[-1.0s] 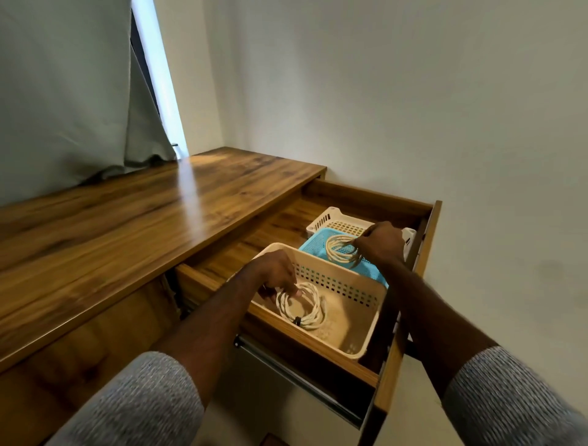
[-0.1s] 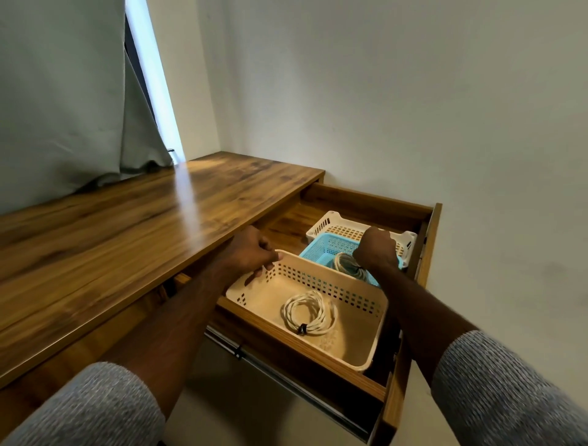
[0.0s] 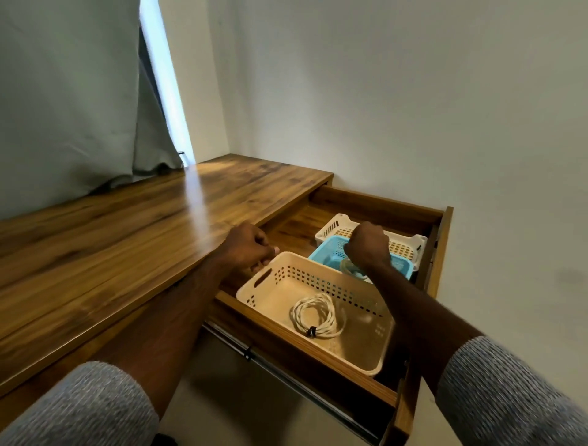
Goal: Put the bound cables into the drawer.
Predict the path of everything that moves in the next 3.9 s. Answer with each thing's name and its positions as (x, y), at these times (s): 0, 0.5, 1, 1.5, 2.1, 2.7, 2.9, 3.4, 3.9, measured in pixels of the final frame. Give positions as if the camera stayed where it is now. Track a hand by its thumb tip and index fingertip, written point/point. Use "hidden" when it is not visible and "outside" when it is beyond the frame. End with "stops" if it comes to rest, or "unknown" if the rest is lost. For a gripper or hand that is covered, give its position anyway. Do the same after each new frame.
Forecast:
coiled white cable with black tie: hidden outside outside outside outside (104, 245) (217, 224) (375, 225) (385, 243)
left hand: (277, 250)/(270, 257) (26, 268)/(9, 288) unknown
right hand: (348, 248)/(354, 241) (71, 252)/(82, 255) outside outside outside (120, 237)/(125, 231) (227, 217)/(231, 213) (385, 221)/(388, 220) (398, 237)/(409, 235)

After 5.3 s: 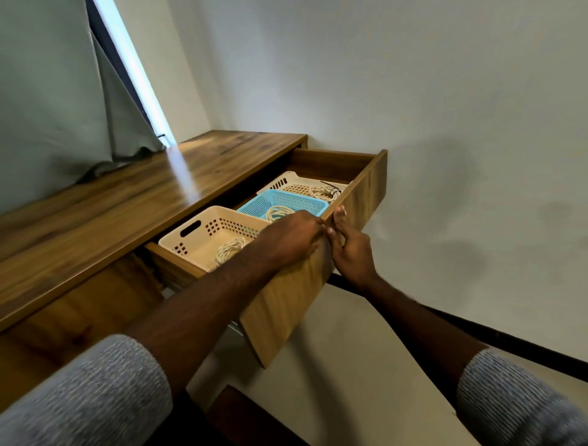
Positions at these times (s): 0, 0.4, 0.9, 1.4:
wooden drawer: (289, 235) (262, 220) (240, 210) (237, 208)
left hand: (321, 238)/(325, 225) (261, 250)/(265, 229) (183, 270)/(189, 242) (167, 268)/(175, 243)
right hand: (328, 227)/(335, 208) (277, 237)/(282, 215) (218, 244)/(219, 222) (203, 235)/(206, 222)

